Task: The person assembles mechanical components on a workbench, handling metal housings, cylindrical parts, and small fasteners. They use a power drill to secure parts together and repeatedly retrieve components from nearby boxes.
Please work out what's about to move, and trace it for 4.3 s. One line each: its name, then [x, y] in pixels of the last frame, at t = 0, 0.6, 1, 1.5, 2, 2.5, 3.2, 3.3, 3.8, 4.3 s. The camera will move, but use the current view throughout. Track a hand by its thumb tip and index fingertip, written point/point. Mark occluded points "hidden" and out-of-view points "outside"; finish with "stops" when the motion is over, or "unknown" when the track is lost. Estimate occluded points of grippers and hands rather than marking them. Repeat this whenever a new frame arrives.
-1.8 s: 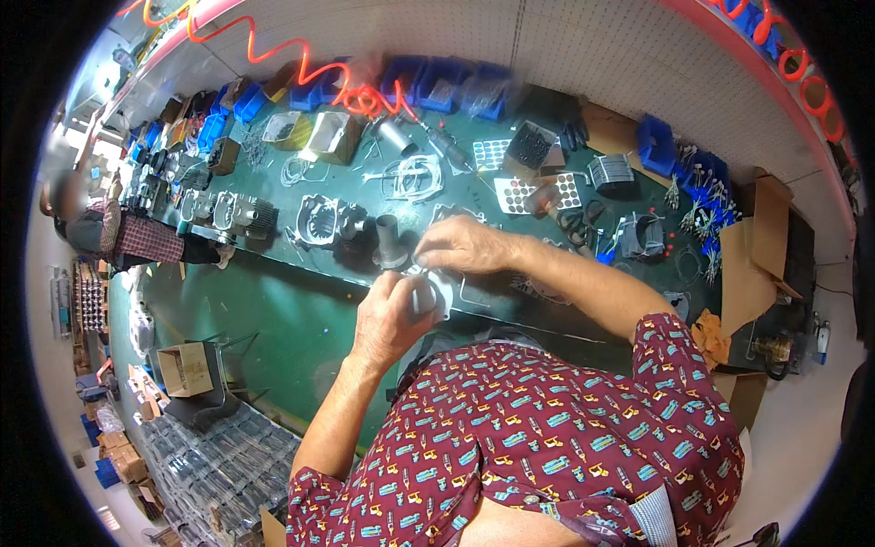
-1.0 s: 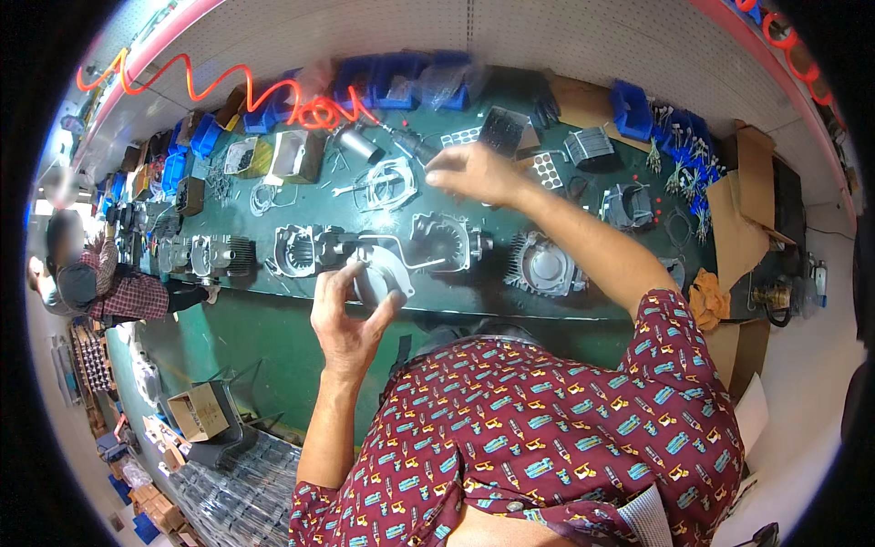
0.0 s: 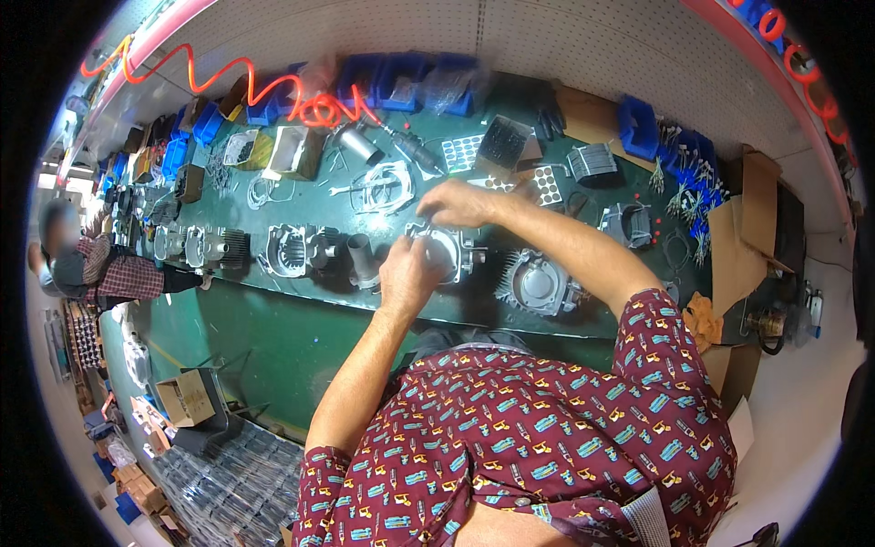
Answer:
left hand: [441, 267]/[427, 241] [441, 267]/[428, 242] [443, 262]/[431, 243] [443, 267]/[431, 246] [443, 266]/[430, 241] [444, 264]/[430, 238] [435, 269]/[429, 247] [433, 269]/[427, 248] [435, 270]/[427, 244] [355, 290]/[348, 287]
right hand: [435, 219]/[421, 214] [435, 220]/[421, 214] [438, 221]/[425, 213] [457, 231]/[454, 226] [439, 223]/[424, 213] [438, 221]/[424, 212] [432, 221]/[429, 219] [431, 224]/[429, 221] [431, 224]/[432, 222] [441, 244]/[433, 230]

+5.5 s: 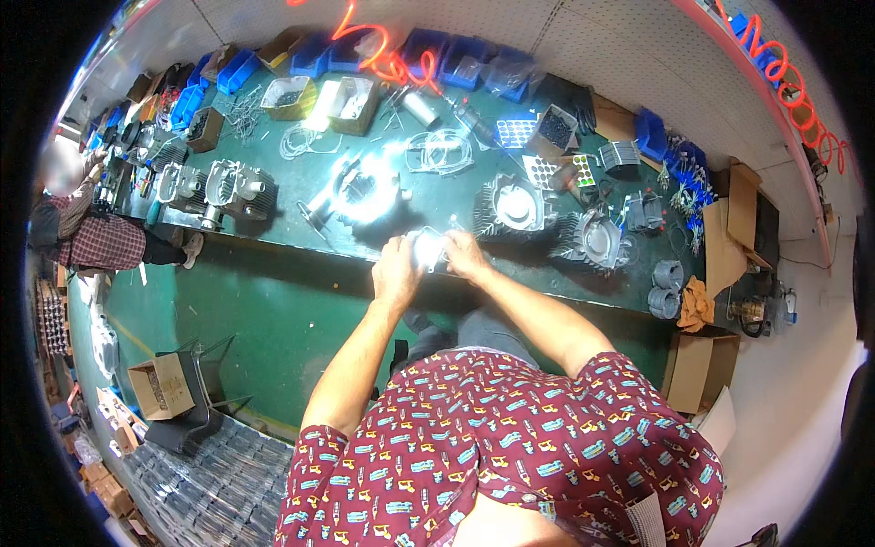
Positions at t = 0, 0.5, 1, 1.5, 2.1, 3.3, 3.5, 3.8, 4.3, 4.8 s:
metal cylinder with flanged cover and bent tube: [429, 249] [425, 255] [402, 258] [317, 227] [357, 190] [372, 194] [374, 202] [376, 200] [362, 187] [362, 187]
left hand: [423, 266]/[411, 237] [422, 271]/[413, 242] [405, 278]/[396, 243] [323, 247]/[302, 212] [360, 209]/[346, 182] [371, 212]/[362, 187] [370, 214]/[362, 194] [375, 215]/[362, 198] [325, 189]/[316, 177] [314, 237]/[299, 207]
right hand: [441, 239]/[439, 249] [434, 244]/[423, 228] [406, 237]/[397, 223] [392, 152]/[390, 147] [376, 157]/[364, 147] [365, 169]/[368, 167] [365, 173]/[368, 173] [367, 174]/[371, 174] [391, 167]/[390, 163] [443, 197]/[440, 196]

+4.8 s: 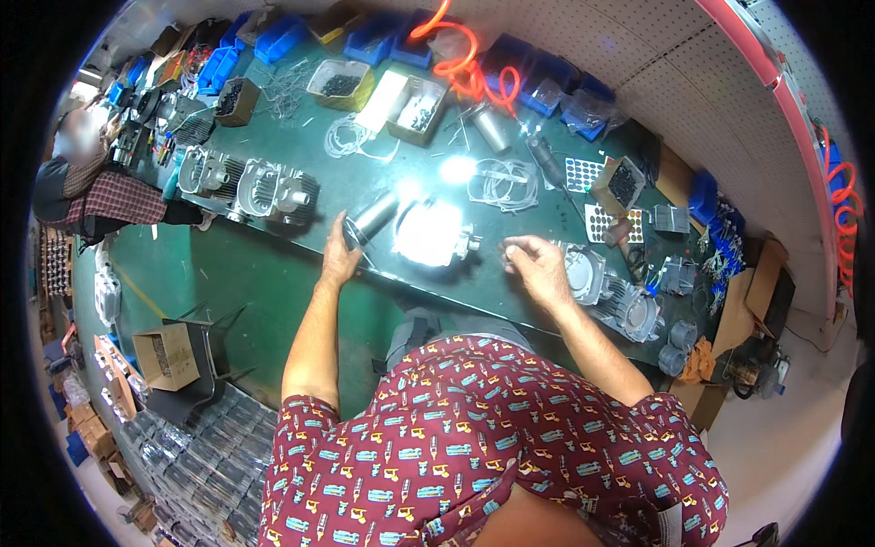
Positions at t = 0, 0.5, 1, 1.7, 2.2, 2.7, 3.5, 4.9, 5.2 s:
metal cylinder with flanged cover and bent tube: [370, 222] [354, 221] [342, 227] [356, 228] [328, 245] [268, 260] [212, 200] [282, 189] [283, 190]
left hand: [354, 245]/[342, 210] [358, 231]/[336, 217] [343, 238]/[326, 216] [352, 242]/[338, 215] [327, 258]/[315, 230] [266, 276]/[253, 242] [218, 214]/[202, 188] [281, 201]/[274, 173] [282, 199]/[275, 174]
right hand: [509, 249]/[504, 243] [477, 247]/[468, 240] [358, 247]/[363, 223] [370, 211]/[377, 223] [343, 231]/[329, 211] [272, 240]/[271, 221] [287, 142]/[294, 138] [287, 162]/[279, 155] [287, 160]/[276, 154]

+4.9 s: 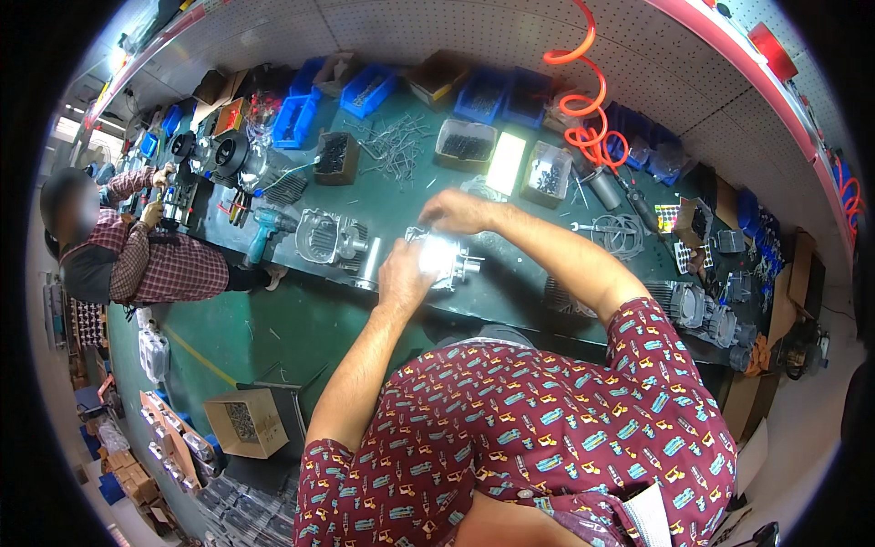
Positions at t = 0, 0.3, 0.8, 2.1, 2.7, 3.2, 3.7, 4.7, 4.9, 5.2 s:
metal cylinder with flanged cover and bent tube: [370, 263] [370, 263] [370, 263] [370, 263] [370, 263] [370, 263] [373, 267] [459, 342] [493, 310] [496, 308]
left hand: [437, 271]/[424, 242] [437, 269]/[424, 243] [436, 273]/[423, 249] [437, 271]/[427, 245] [437, 269]/[427, 248] [436, 267]/[426, 243] [366, 286]/[359, 293] [456, 363]/[454, 329] [484, 334]/[493, 300] [495, 326]/[497, 295]
right hand: [436, 230]/[422, 222] [435, 228]/[419, 221] [433, 232]/[423, 221] [442, 233]/[427, 226] [437, 229]/[437, 229] [435, 229]/[440, 231] [481, 233]/[477, 226] [513, 311]/[507, 317] [523, 289]/[509, 301] [515, 289]/[507, 305]

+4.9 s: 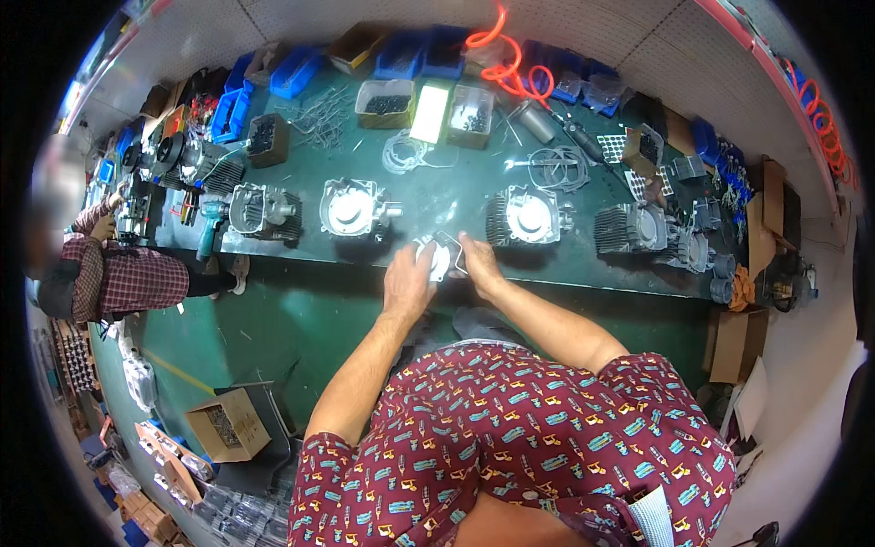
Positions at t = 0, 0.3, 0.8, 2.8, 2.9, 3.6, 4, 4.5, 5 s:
metal cylinder with flanged cover and bent tube: [435, 260] [441, 259] [445, 260] [236, 214] [239, 214] [262, 211] [266, 215] [261, 212] [256, 211]
left hand: [427, 286]/[429, 247] [438, 276]/[434, 242] [441, 273]/[435, 246] [246, 227]/[235, 211] [251, 225]/[240, 208] [271, 220]/[263, 203] [274, 224]/[267, 206] [261, 222]/[255, 205] [229, 252]/[212, 233]
right hand: [462, 233]/[450, 248] [454, 235]/[451, 254] [456, 239]/[455, 254] [270, 171]/[270, 166] [267, 175]/[266, 168] [272, 186]/[267, 182] [279, 184]/[275, 183] [290, 186]/[288, 183] [396, 145]/[397, 139]

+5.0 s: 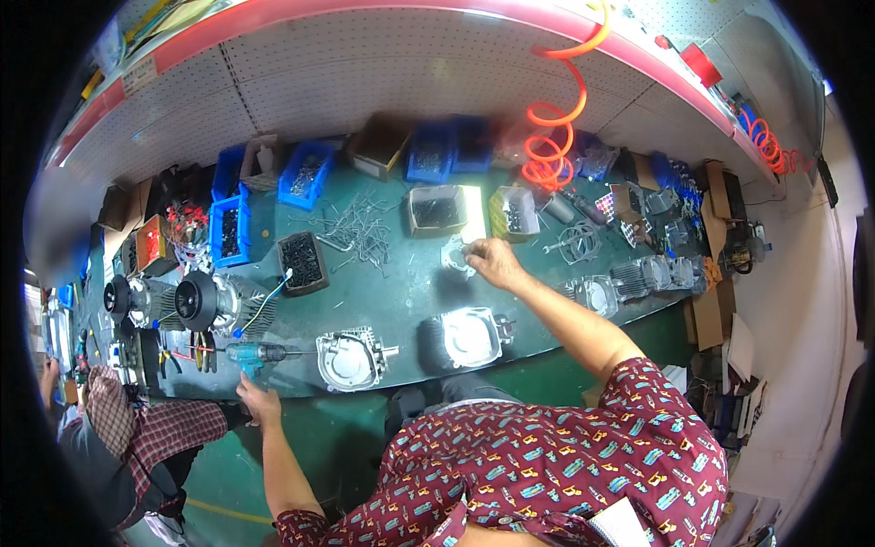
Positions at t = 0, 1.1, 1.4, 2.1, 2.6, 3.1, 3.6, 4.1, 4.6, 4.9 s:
teal cordless drill: [253, 356] [258, 405] [253, 482] [258, 448] [248, 448] [267, 426] [297, 363] [307, 350] [259, 410] [277, 453]
left hand: [269, 391]/[240, 373] [279, 416]/[271, 420] [280, 478]/[269, 471] [289, 442]/[285, 428] [275, 450]/[267, 432] [288, 432]/[281, 417] [300, 385]/[291, 352] [300, 378]/[297, 344] [281, 429]/[271, 407] [304, 469]/[291, 458]
right hand: [467, 260]/[463, 252] [427, 206]/[429, 204] [402, 249]/[397, 243] [359, 324]/[355, 322] [356, 338]/[359, 328] [351, 360]/[359, 320] [349, 361]/[351, 321] [347, 362]/[346, 323] [402, 255]/[402, 246] [434, 218]/[442, 207]

